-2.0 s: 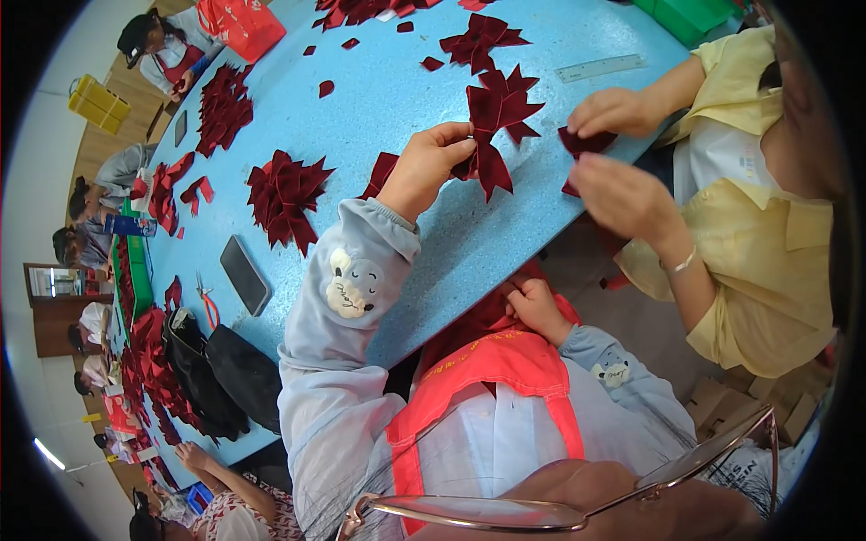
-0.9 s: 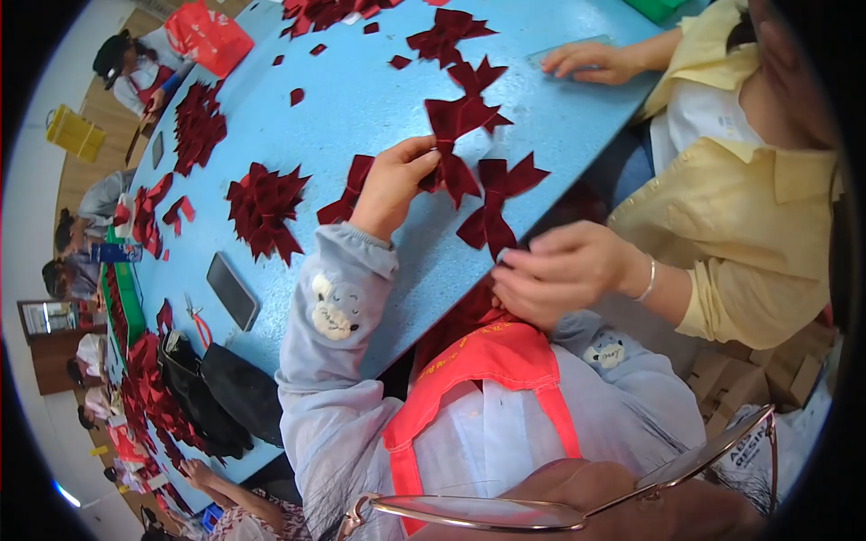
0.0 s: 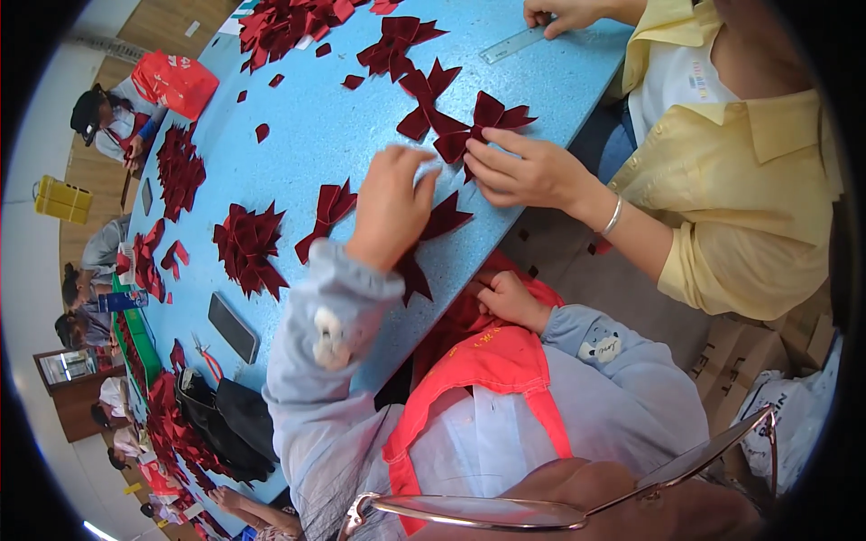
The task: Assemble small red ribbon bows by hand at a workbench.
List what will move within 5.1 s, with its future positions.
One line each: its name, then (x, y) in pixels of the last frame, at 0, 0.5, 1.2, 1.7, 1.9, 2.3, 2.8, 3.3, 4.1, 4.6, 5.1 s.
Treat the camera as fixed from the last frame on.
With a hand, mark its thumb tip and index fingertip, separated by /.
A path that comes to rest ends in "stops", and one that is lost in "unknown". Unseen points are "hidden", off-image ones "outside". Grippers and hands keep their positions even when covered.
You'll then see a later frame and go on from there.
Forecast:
dark red velvet ribbon bow: (422, 237) (336, 241) (339, 235) (339, 234) (339, 234) (340, 234) hidden hidden (342, 237) (344, 246) (316, 266)
left hand: (441, 178)/(434, 159) (347, 266)/(347, 252) (342, 266)/(341, 253) unknown

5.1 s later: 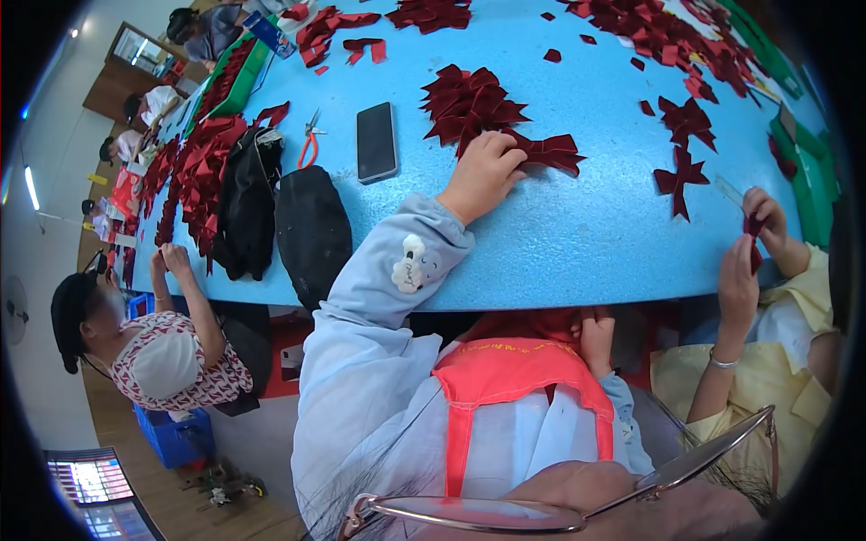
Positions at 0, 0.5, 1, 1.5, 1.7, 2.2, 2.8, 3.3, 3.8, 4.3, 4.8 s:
dark red velvet ribbon bow: (523, 177) (487, 167) stops
dark red velvet ribbon bow: hidden (465, 99) (547, 157) (588, 255) (592, 246) (598, 246) (596, 241) (634, 240) (647, 238) (644, 231) (638, 230)
left hand: (512, 162)/(518, 152) (464, 93)/(468, 80) (542, 169)/(567, 141) (591, 240)/(595, 234) (592, 231)/(589, 231) (590, 226)/(588, 226) (592, 237)/(587, 236) (638, 228)/(643, 221) (651, 227)/(655, 219) (623, 233)/(629, 223) (615, 235)/(620, 226)
right hand: (586, 303)/(577, 301) (586, 305)/(578, 307) (615, 262)/(608, 257) (618, 237)/(612, 228) (636, 243)/(629, 229) (612, 240)/(609, 220) (644, 245)/(649, 235) (671, 262)/(674, 255) (681, 282)/(686, 272) (645, 311)/(647, 303) (577, 316)/(575, 308)

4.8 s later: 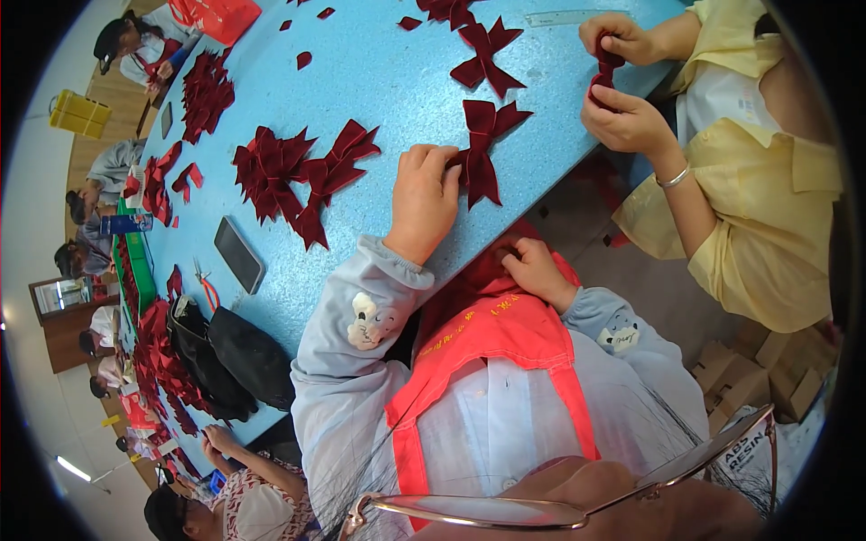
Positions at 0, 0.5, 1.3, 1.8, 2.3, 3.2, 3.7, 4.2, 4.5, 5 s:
dark red velvet ribbon bow: (605, 70) (605, 70) (605, 70) (605, 70) (605, 70) (605, 70) (605, 70) (605, 70) (605, 70) (399, 48)
dark red velvet ribbon bow: (480, 145) (460, 145) (456, 149) (482, 143) (446, 150) (401, 156) (465, 67) (559, 20) (551, 27) (551, 27)
left hand: (461, 169)/(459, 157) (439, 163)/(443, 155) (421, 167)/(421, 151) (448, 167)/(446, 147) (455, 172)/(447, 151) (450, 177)/(445, 165) (479, 97)/(479, 98) (557, 45)/(553, 48) (487, 52)/(483, 40) (392, 80)/(392, 61)
right hand: (503, 252)/(497, 247) (503, 250)/(496, 244) (499, 248)/(489, 239) (497, 252)/(488, 243) (511, 251)/(502, 243) (467, 181)/(465, 167) (516, 167)/(518, 153) (512, 206)/(503, 194) (514, 211)/(503, 198) (512, 210)/(499, 200)

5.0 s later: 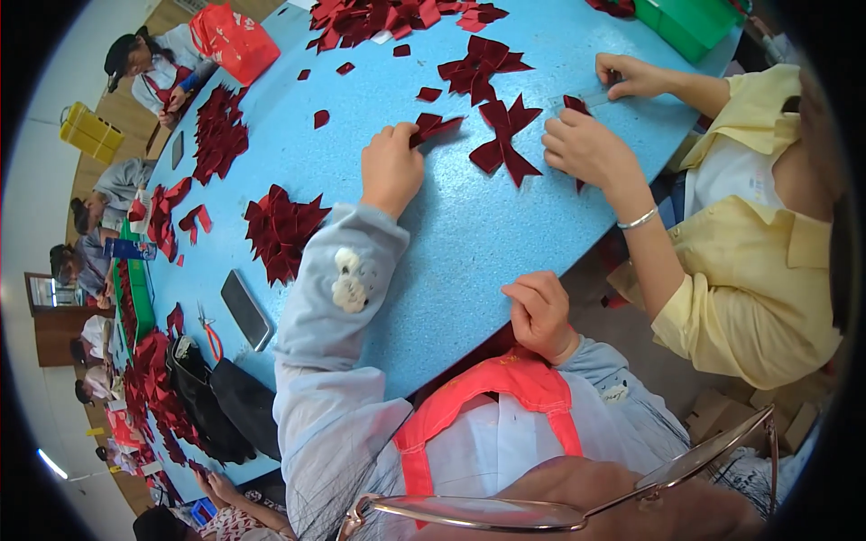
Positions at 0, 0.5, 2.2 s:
dark red velvet ribbon bow: (429, 130) (357, 204) (357, 204)
left hand: (414, 151)/(416, 130) (428, 211)/(427, 189) (462, 220)/(465, 203)
right hand: (522, 295)/(512, 288) (473, 296)/(463, 288) (461, 310)/(454, 297)

